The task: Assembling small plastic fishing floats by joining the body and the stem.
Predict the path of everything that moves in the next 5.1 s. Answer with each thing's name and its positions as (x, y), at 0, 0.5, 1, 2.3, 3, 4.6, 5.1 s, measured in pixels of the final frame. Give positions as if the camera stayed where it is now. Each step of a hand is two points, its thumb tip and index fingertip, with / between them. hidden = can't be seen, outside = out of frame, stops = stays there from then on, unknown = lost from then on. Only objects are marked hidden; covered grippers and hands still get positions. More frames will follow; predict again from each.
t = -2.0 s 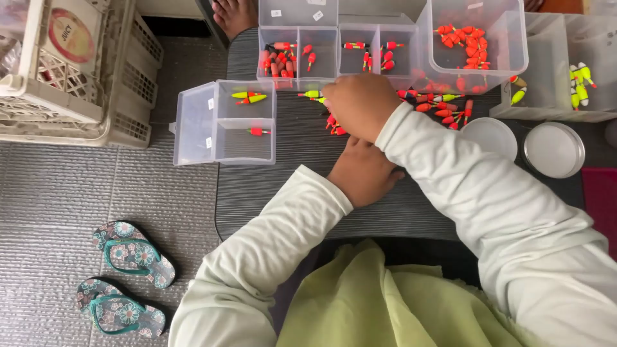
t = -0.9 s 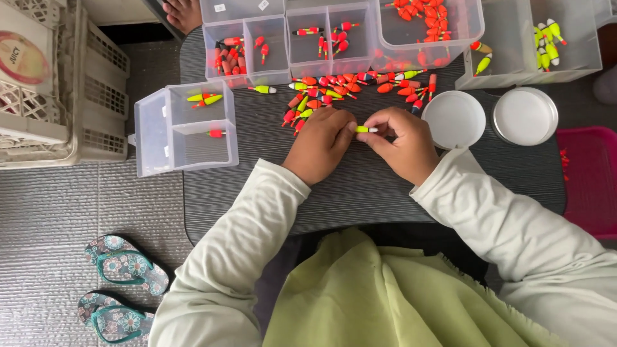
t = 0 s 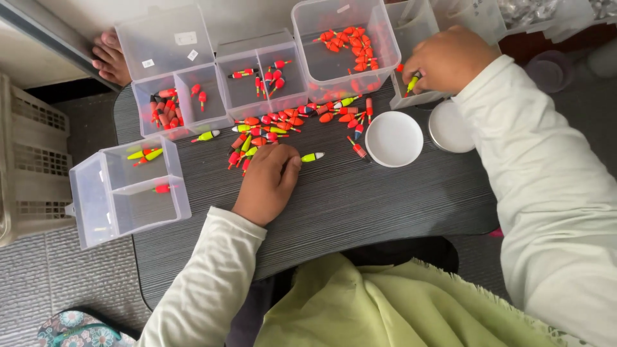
left hand: (295, 160)/(297, 164) (296, 160)/(298, 162) (299, 159)/(301, 162) (295, 158)/(299, 163) (297, 158)/(299, 165) (301, 163)/(303, 162) (229, 163)/(234, 157)
right hand: (417, 87)/(409, 82) (395, 98)/(398, 90) (314, 162)/(314, 152) (315, 161)/(316, 151) (315, 161)/(322, 155) (317, 164)/(323, 153) unknown

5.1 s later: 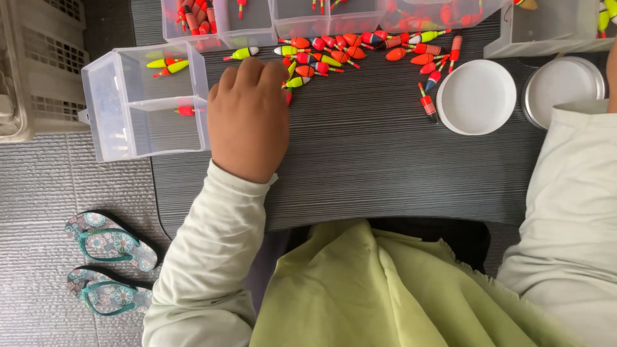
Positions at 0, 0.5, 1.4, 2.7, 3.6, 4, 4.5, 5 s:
red float with dark green end: (288, 97) (294, 96) (336, 98) (342, 125) (367, 113) stops
left hand: (269, 94)/(277, 87) (293, 106)/(280, 93) (319, 110)/(319, 95) (324, 130)/(334, 114) (350, 119)/(350, 118) (352, 117)/(351, 120) (355, 118)/(357, 126) (353, 115)/(353, 123)

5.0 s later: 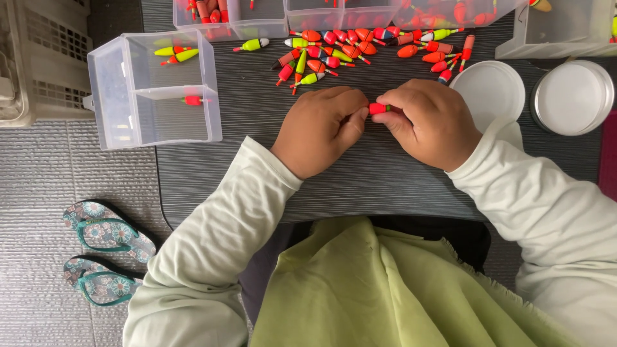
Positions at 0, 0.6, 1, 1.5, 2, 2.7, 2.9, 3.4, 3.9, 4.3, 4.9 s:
red float with dark green end: (379, 109) (379, 106) (379, 105) (377, 104) (220, 85) (195, 133) stops
orange oval float: (434, 57) (434, 57) (434, 57) (434, 57) (435, 55) (417, 84) (402, 97) stops
left hand: (364, 111)/(363, 120) (364, 109)/(361, 112) (360, 109)/(363, 105) (361, 107)/(362, 107) (211, 108)/(214, 107) (384, 104)/(382, 78) (383, 94)/(387, 103) stops
right hand: (378, 115)/(382, 98) (377, 111)/(382, 96) (376, 113)/(383, 97) (374, 113)/(380, 96) (437, 67)/(437, 46) (409, 93)/(415, 77) (404, 101)/(403, 88) (392, 97)/(398, 86) (393, 101)/(397, 82) (393, 99)/(400, 80) (393, 104)/(399, 89)

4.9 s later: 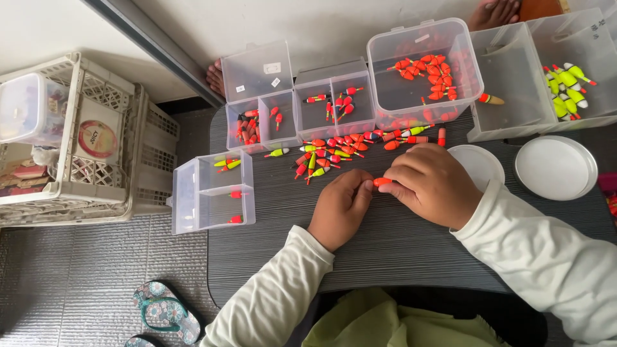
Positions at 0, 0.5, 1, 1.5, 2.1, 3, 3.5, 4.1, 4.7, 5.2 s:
left hand: (368, 182)/(374, 185) (373, 182)/(374, 187) (368, 178)/(371, 185) (372, 181)/(371, 184) (370, 182)/(368, 182) (355, 175)/(361, 160) (371, 178)/(365, 171) (377, 184)/(370, 175) (381, 189)/(369, 179) (383, 190)/(370, 179)
right hand: (382, 187)/(386, 176) (381, 190)/(385, 175) (383, 185)/(388, 173) (385, 185)/(394, 179) (383, 185)/(387, 176) (386, 171)/(383, 156) (382, 177)/(381, 170) (384, 175)/(387, 179) (383, 178)/(385, 184) (385, 179)/(389, 187)

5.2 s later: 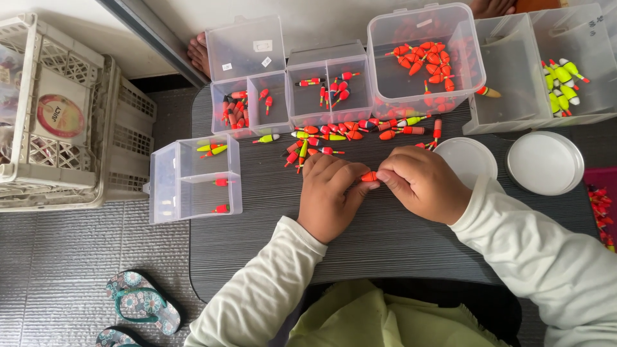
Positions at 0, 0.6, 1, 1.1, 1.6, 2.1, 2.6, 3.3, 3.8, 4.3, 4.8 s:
left hand: (378, 183)/(366, 171) (379, 185)/(366, 173) (378, 184)/(367, 172) (379, 184)/(368, 170) (377, 183)/(368, 169) (377, 184)/(370, 168) (376, 183)/(369, 170) (373, 180)/(369, 173) (374, 181)/(370, 171) (374, 181)/(369, 171) (370, 174)/(366, 158)
right hand: (381, 170)/(384, 179) (380, 175)/(381, 178) (381, 173)/(380, 178) (381, 174)/(380, 177) (382, 173)/(381, 175) (383, 174)/(382, 176) (382, 175)/(381, 175) (382, 174)/(381, 176) (383, 173)/(382, 177) (381, 175)/(383, 180) (458, 95)/(444, 79)

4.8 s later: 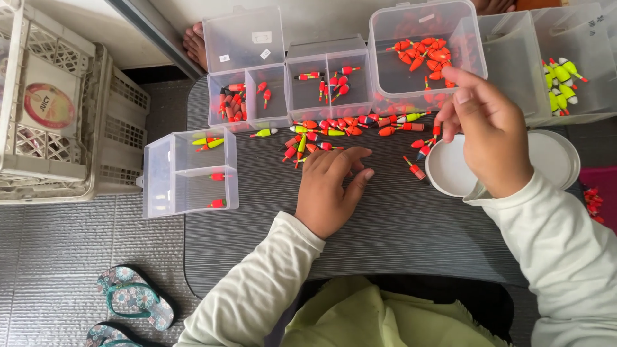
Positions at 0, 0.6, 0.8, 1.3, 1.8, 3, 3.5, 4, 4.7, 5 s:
red cylindrical float with black end: (416, 172) (412, 164) (402, 167) (372, 176) (371, 169) (370, 167) (370, 165) (368, 167) (353, 167) (230, 98)
left hand: (369, 170)/(366, 154) (366, 170)/(366, 164) (367, 171)/(367, 166) (377, 182)/(372, 171) (368, 172)/(367, 164) (364, 171)/(367, 164) (365, 169)/(366, 163) (369, 173)/(367, 160) (343, 171)/(345, 161) (231, 111)/(226, 110)
right hand: (460, 91)/(447, 75) (408, 167)/(415, 159) (406, 166)/(411, 161) (381, 174)/(379, 174) (382, 167)/(381, 176) (383, 162)/(382, 175) (382, 161)/(381, 174) (383, 161)/(382, 173) (381, 166)/(378, 164) (382, 168)/(378, 164)

